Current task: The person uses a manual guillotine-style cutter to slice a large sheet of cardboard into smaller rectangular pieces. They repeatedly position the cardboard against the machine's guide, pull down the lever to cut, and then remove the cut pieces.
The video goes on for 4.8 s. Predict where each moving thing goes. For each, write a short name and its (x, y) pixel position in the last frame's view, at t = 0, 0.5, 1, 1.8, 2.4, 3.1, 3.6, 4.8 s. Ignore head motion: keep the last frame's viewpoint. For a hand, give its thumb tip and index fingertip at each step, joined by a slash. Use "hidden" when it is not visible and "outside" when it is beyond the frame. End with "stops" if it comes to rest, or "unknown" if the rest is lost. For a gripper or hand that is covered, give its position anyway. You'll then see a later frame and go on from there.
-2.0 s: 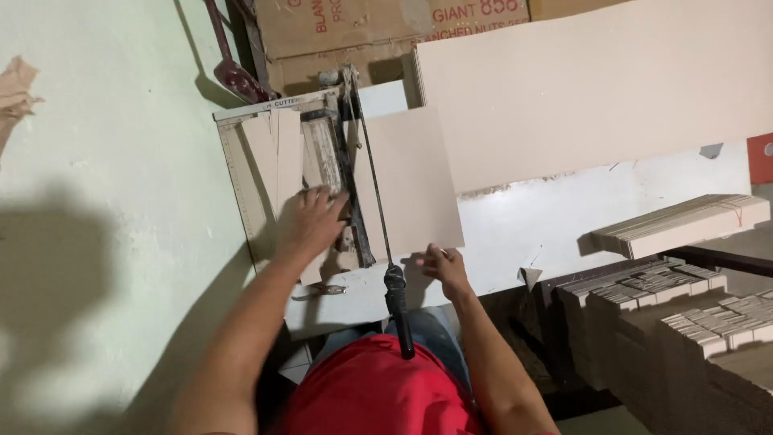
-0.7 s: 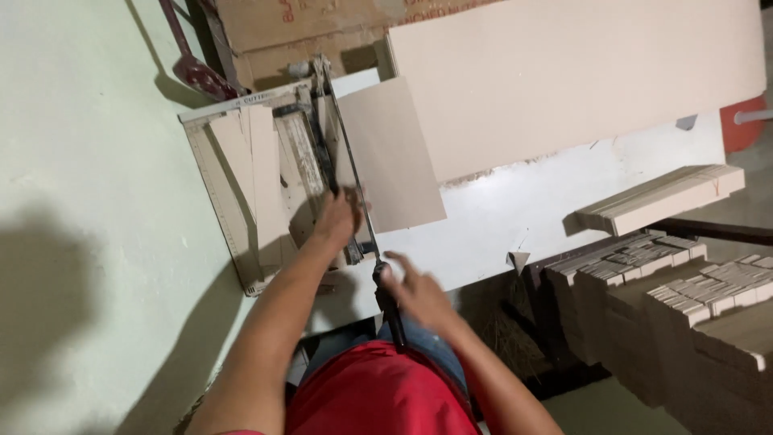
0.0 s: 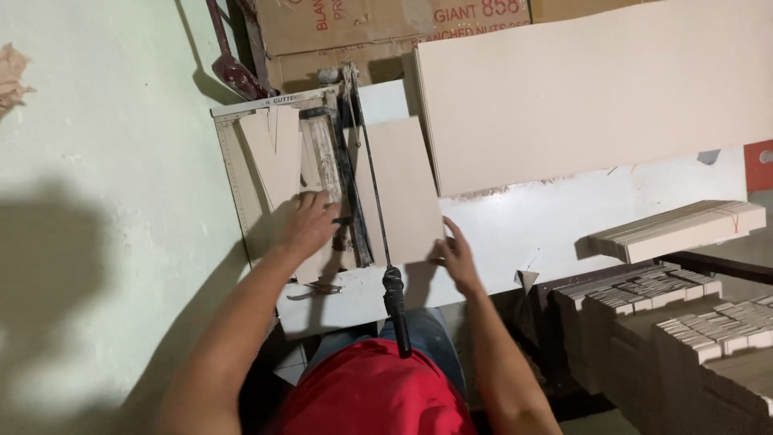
small beige cardboard sheet: (396, 191) (392, 170) (392, 169) (394, 171) (411, 198) (386, 173) (393, 173) (395, 192)
left hand: (336, 221)/(335, 208) (367, 222)/(355, 178) (368, 223)/(357, 174) (326, 247)/(330, 248) (295, 165)/(248, 134) (368, 221)/(354, 187) (369, 226)/(358, 177) (293, 237)/(295, 237)
right hand: (438, 239)/(444, 217) (428, 225)/(436, 199) (385, 302)/(398, 264) (404, 239)/(435, 203) (442, 249)/(446, 235) (419, 221)/(418, 205) (390, 300)/(399, 263) (417, 232)/(419, 219)

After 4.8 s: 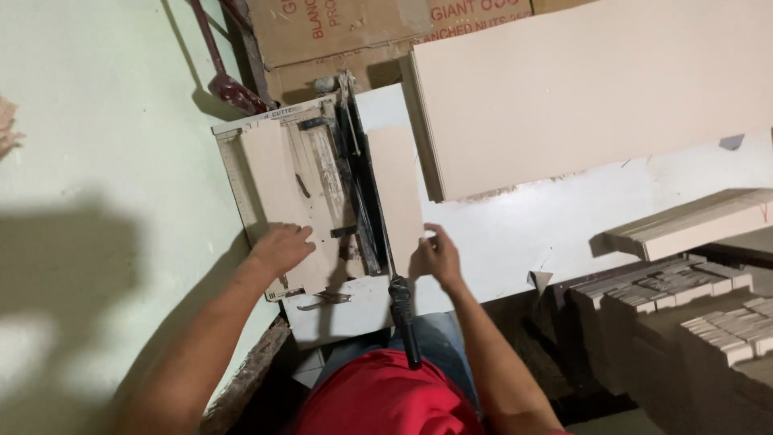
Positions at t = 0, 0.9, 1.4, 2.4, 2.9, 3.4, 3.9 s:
cutter blade lever with black handle: (388, 248) (386, 241) (387, 234) (387, 243) (387, 243) (387, 243) (386, 228)
small beige cardboard sheet: (397, 199) (385, 178) (385, 178) (386, 196) (363, 186) (357, 188) (364, 191)
left hand: (297, 250)/(300, 250) (371, 228)/(354, 189) (370, 230)/(360, 180) (322, 252)/(319, 245) (342, 245)/(345, 230) (370, 225)/(347, 191) (370, 240)/(359, 192)
right hand: (422, 239)/(424, 226) (390, 298)/(411, 250) (384, 311)/(405, 272) (398, 233)/(400, 220) (373, 216)/(373, 213) (398, 239)/(400, 228) (408, 312)/(409, 277)

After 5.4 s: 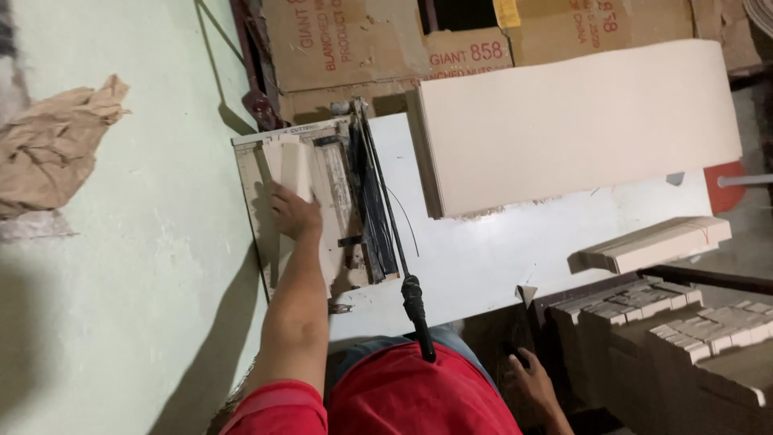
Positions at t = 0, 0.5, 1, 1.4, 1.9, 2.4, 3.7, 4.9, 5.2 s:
long beige cardboard sheet: (582, 124) (582, 124) (582, 124) (582, 124) (582, 124) (593, 142) (600, 113) (541, 167) (553, 169)
left hand: (317, 195)/(271, 185) (321, 229)/(271, 203) (317, 196)/(270, 174) (324, 227)/(264, 208) (334, 242)/(284, 222) (471, 214)/(451, 195) (454, 158)/(430, 154) (311, 339)/(305, 331) (313, 353)/(310, 346)
right hand: (512, 357)/(517, 350) (492, 355)/(498, 346) (505, 391)/(512, 384) (497, 387)/(503, 380) (500, 369)/(505, 361) (539, 210)/(536, 206) (546, 164)/(546, 164) (405, 285)/(409, 282) (385, 276)/(393, 261)

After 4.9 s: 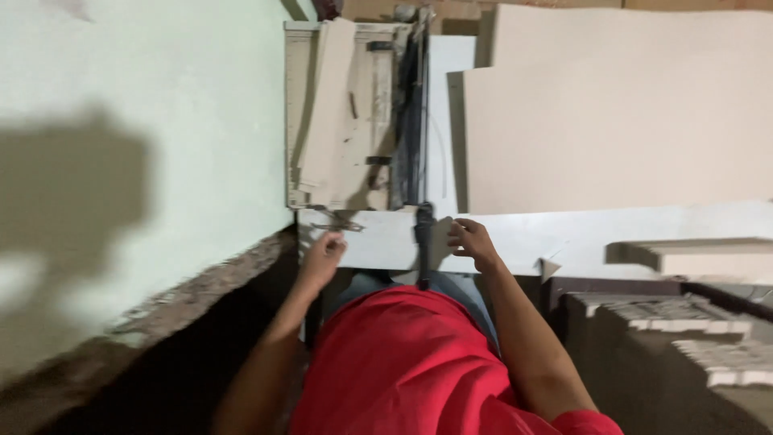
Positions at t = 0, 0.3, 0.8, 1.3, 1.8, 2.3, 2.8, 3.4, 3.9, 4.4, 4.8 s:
cutter blade lever with black handle: (425, 169) (425, 169) (425, 169) (425, 169) (425, 169) (425, 169) (425, 169) (444, 175) (452, 169) (449, 178) (449, 178)
long beige cardboard sheet: (652, 133) (667, 139) (703, 146) (688, 168) (679, 152) (666, 128) (651, 119) (664, 130) (664, 130) (664, 130) (680, 135)
loose pile of cardboard strips: (326, 109) (326, 109) (326, 109) (326, 109) (326, 109) (326, 109) (326, 109) (326, 109) (326, 109) (353, 102) (356, 100)
left hand: (345, 241)/(341, 234) (343, 256)/(342, 250) (372, 224)/(367, 218) (367, 231)/(363, 222) (392, 227)/(387, 219) (432, 139)/(428, 128) (441, 153)/(436, 104) (431, 153)/(436, 101) (455, 151)/(447, 145) (376, 130)/(383, 110) (363, 120)/(344, 78)
right hand: (451, 220)/(455, 221) (431, 211)/(444, 199) (543, 216)/(538, 222) (498, 221)/(505, 225) (477, 199)/(481, 203) (504, 191)/(504, 198) (501, 191)/(499, 195) (431, 244)/(449, 214) (455, 210)/(455, 191) (507, 210)/(509, 215) (552, 206)/(554, 222)

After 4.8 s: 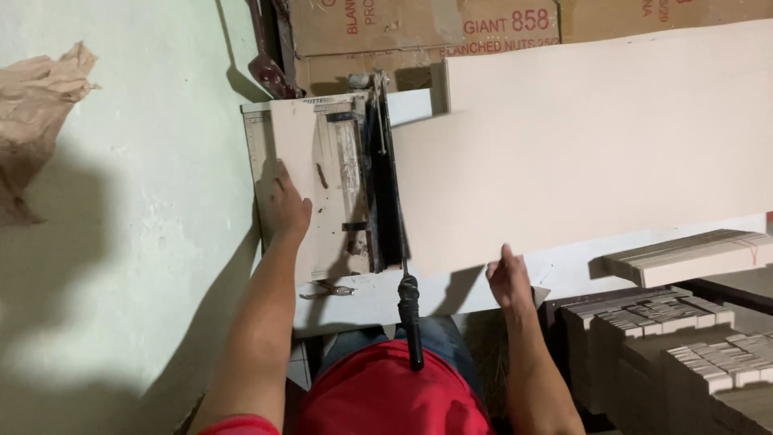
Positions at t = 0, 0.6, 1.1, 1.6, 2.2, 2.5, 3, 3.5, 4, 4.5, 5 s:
long beige cardboard sheet: (598, 175) (586, 170) (571, 170) (586, 174) (586, 174) (586, 174) (585, 183) (573, 175) (576, 178) (576, 178) (594, 173)
left hand: (307, 200)/(279, 164) (307, 193)/(269, 184) (395, 227)/(380, 178) (383, 233)/(373, 194) (403, 225)/(403, 235) (343, 248)/(341, 261) (317, 198)/(267, 171) (390, 222)/(377, 171) (383, 233)/(374, 192) (400, 221)/(398, 212) (333, 236)/(332, 213)
right hand: (503, 247)/(508, 262) (470, 239)/(469, 240) (468, 237)/(466, 241) (390, 315)/(415, 274) (415, 291)/(421, 268) (476, 243)/(484, 251) (463, 253)/(467, 261) (457, 239)/(454, 248) (396, 317)/(414, 275) (413, 298)/(420, 268) (488, 235)/(488, 244)

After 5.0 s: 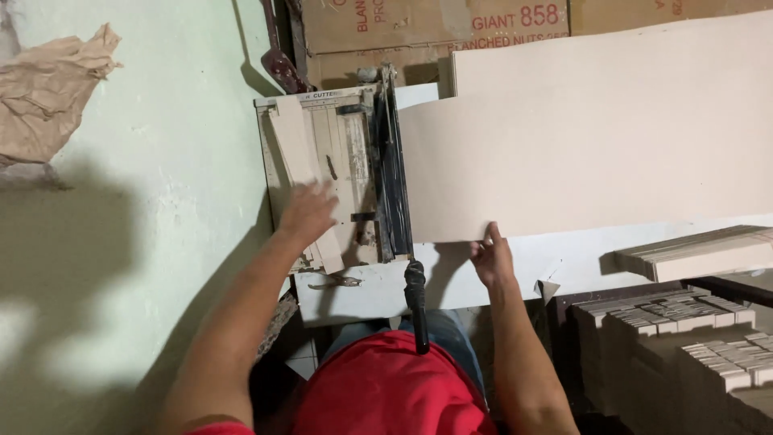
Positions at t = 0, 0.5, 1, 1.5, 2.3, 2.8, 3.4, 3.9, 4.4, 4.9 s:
long beige cardboard sheet: (598, 157) (567, 159) (564, 157) (572, 162) (586, 165) (579, 178) (554, 157) (563, 157) (563, 157) (574, 163)
left hand: (338, 223)/(337, 201) (319, 196)/(294, 159) (393, 217)/(384, 165) (389, 218)/(386, 169) (326, 213)/(325, 211) (381, 208)/(385, 194) (392, 216)/(382, 170) (391, 217)/(384, 170) (393, 217)/(398, 200) (328, 222)/(329, 213)
right hand: (493, 223)/(493, 233) (463, 235)/(465, 239) (457, 225)/(450, 240) (412, 294)/(421, 256) (499, 222)/(498, 233) (493, 246)/(495, 248) (463, 227)/(458, 233) (408, 298)/(417, 258) (430, 266)/(428, 252) (499, 233)/(500, 246)

